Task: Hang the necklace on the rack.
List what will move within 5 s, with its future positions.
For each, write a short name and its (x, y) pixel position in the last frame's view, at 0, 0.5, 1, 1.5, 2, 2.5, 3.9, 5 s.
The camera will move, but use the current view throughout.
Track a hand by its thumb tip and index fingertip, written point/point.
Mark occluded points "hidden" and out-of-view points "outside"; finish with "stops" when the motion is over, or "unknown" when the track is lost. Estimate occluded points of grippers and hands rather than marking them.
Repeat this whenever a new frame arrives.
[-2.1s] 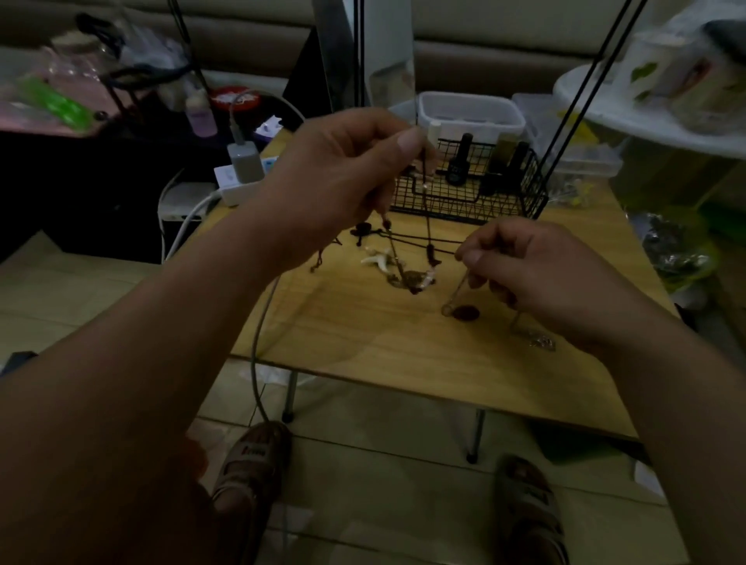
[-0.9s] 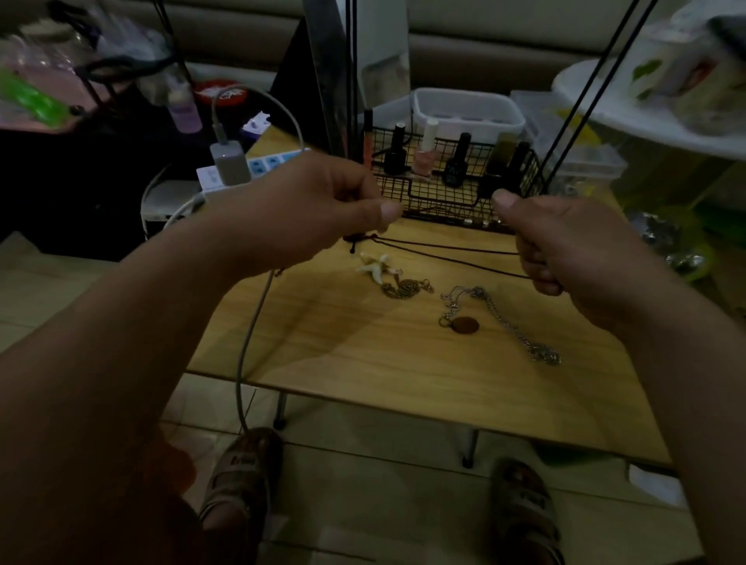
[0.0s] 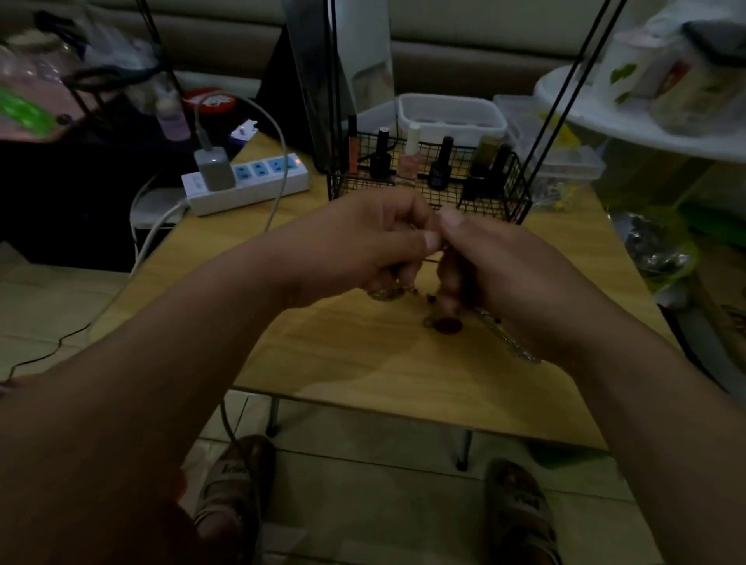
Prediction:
black cord necklace with beads: (429, 291) (472, 271) (475, 305) (468, 317) (462, 313) (461, 294) (455, 289) (445, 287)
left hand: (428, 243)/(429, 249) (380, 218)/(404, 218) (410, 256)/(435, 227) (406, 211)/(424, 200) (404, 192)/(428, 191) (417, 234)/(417, 222) (418, 218)/(425, 240) (420, 229)/(426, 238)
right hand: (444, 216)/(421, 253) (480, 205)/(461, 263) (435, 231)/(424, 249) (419, 248)/(411, 264) (417, 252)/(412, 260) (438, 234)/(433, 231) (456, 211)/(436, 221) (476, 184)/(441, 209)

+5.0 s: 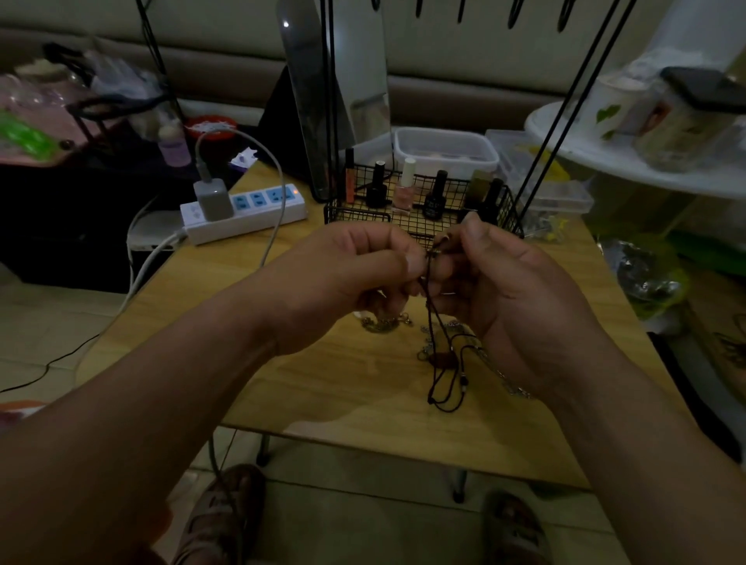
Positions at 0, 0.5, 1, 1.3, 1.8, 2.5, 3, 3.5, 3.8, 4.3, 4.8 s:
black cord necklace with beads: (438, 326) (421, 274) (436, 266) (455, 276) (440, 272) (444, 278) (451, 277) (444, 278) (439, 298) (438, 301) (444, 306)
left hand: (414, 269)/(420, 278) (323, 170)/(339, 173) (343, 205)/(343, 223) (336, 214)/(344, 223) (348, 222)/(374, 203) (434, 279)/(445, 251) (428, 272)/(437, 281) (424, 267)/(430, 284) (426, 276)/(432, 288) (419, 268)/(423, 286) (430, 278)/(429, 292)
right hand: (468, 226)/(434, 248) (460, 231)/(404, 300) (458, 270)/(432, 288) (503, 238)/(442, 268) (488, 279)/(460, 264) (452, 269)/(442, 260) (466, 274)/(452, 266) (450, 274)/(453, 268) (441, 278)/(443, 278) (448, 278)/(445, 278) (448, 280)/(447, 281)

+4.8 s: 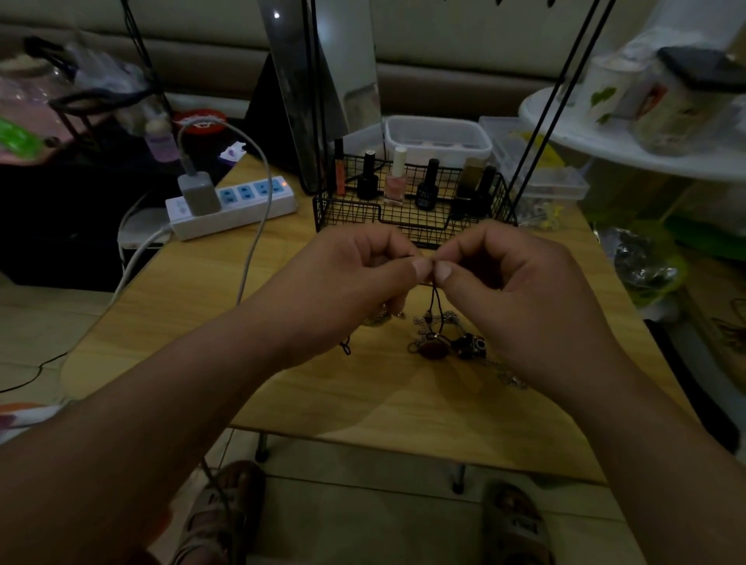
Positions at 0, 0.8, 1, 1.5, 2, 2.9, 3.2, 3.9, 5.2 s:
black cord necklace with beads: (435, 297) (425, 297) (421, 298) (420, 304) (423, 306) (423, 306) (419, 303) (408, 295) (397, 321)
left hand: (419, 269)/(419, 283) (408, 282)/(412, 293) (407, 281)/(408, 294) (408, 284)/(405, 291) (413, 263)/(411, 271) (414, 272)/(419, 276) (405, 264)/(404, 264) (402, 262)/(405, 273) (391, 306)/(394, 305)
right hand: (438, 269)/(437, 270) (435, 275)/(428, 276) (434, 274)/(427, 276) (431, 278)/(428, 280) (432, 252)/(431, 256) (430, 275)/(435, 278) (430, 277)/(440, 280) (416, 274)/(418, 277) (401, 308)/(404, 305)

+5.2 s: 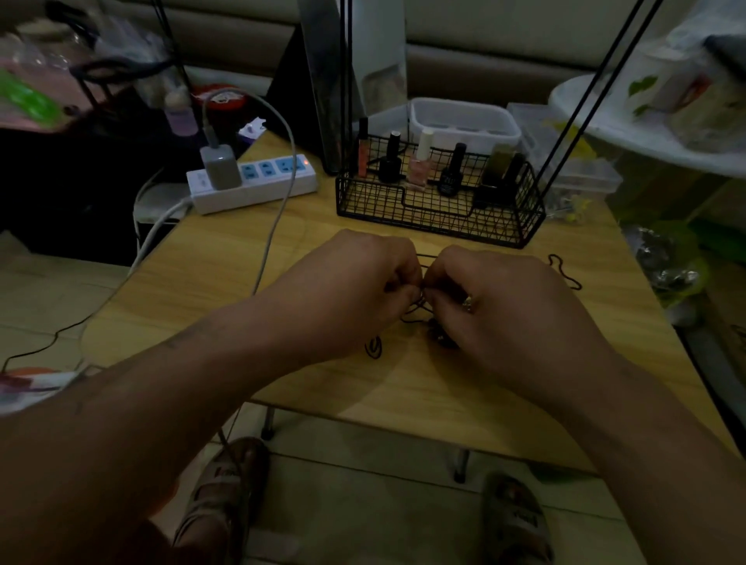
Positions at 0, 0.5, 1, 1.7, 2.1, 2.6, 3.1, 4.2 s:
black cord necklace with beads: (420, 305) (422, 313) (424, 310) (429, 304) (427, 317) (426, 317) (436, 299) (435, 297)
left hand: (414, 290)/(417, 288) (415, 284)/(418, 291) (422, 282)/(423, 287) (424, 273)/(425, 281) (428, 291)/(422, 300) (429, 291)/(426, 293) (429, 266)/(428, 274) (427, 270)/(429, 276)
right hand: (426, 291)/(428, 289) (437, 291)/(439, 293) (440, 286)/(438, 279) (443, 282)/(451, 282) (441, 296)/(440, 288) (443, 291)/(439, 287) (452, 270)/(455, 267) (447, 273)/(453, 277)

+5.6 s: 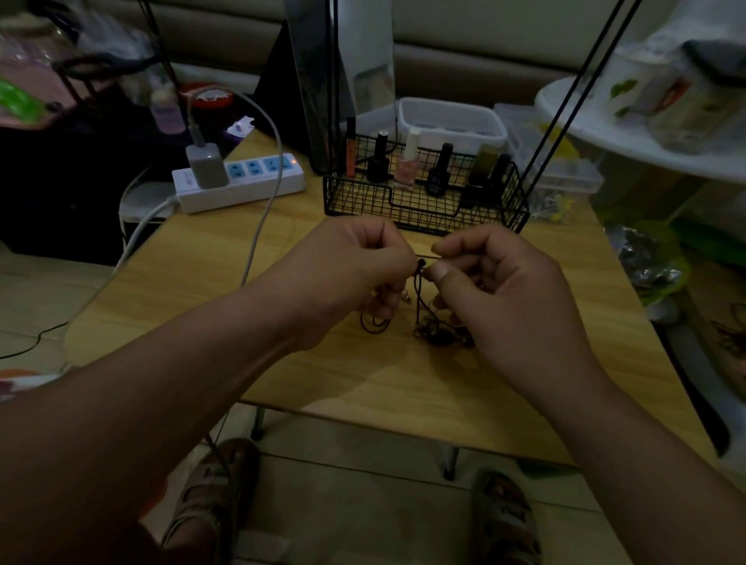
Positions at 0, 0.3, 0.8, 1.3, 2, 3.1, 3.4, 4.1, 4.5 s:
black cord necklace with beads: (420, 291) (416, 297) (425, 296) (424, 290) (424, 292) (445, 310) (449, 304) (427, 311) (438, 298)
left hand: (407, 269)/(410, 269) (413, 277)/(411, 278) (423, 268)/(414, 268) (421, 266)/(407, 270) (416, 263)/(403, 268) (442, 290)/(440, 288) (436, 285)/(441, 287) (424, 286)/(427, 290) (431, 271)/(432, 276)
right hand: (435, 268)/(437, 254) (427, 281)/(418, 268) (436, 263)/(423, 273) (437, 267)/(421, 280) (437, 267)/(420, 282) (456, 282)/(455, 298) (465, 279)/(463, 296) (444, 288)/(441, 283) (455, 272)/(457, 274)

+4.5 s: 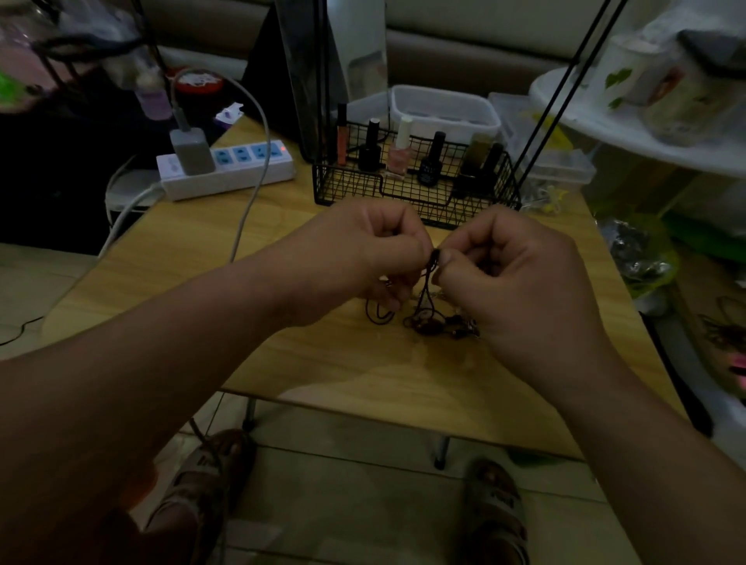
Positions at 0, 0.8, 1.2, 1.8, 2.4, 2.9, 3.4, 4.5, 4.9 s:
black cord necklace with beads: (427, 287) (427, 294) (419, 294) (415, 307) (417, 304) (412, 300) (417, 289) (417, 293) (418, 300)
left hand: (420, 259)/(420, 264) (420, 275)/(420, 275) (412, 272)/(415, 276) (411, 291)/(406, 286) (414, 282)/(409, 281) (405, 280)/(404, 278) (400, 268)/(400, 270) (412, 280)/(408, 273) (405, 277)/(405, 279)
right hand: (443, 260)/(445, 261) (440, 269)/(440, 274) (431, 276)/(433, 275) (425, 284)/(429, 284) (428, 281)/(426, 271) (431, 286)/(434, 266) (439, 262)/(438, 266) (428, 261)/(423, 272) (436, 275)/(431, 278)

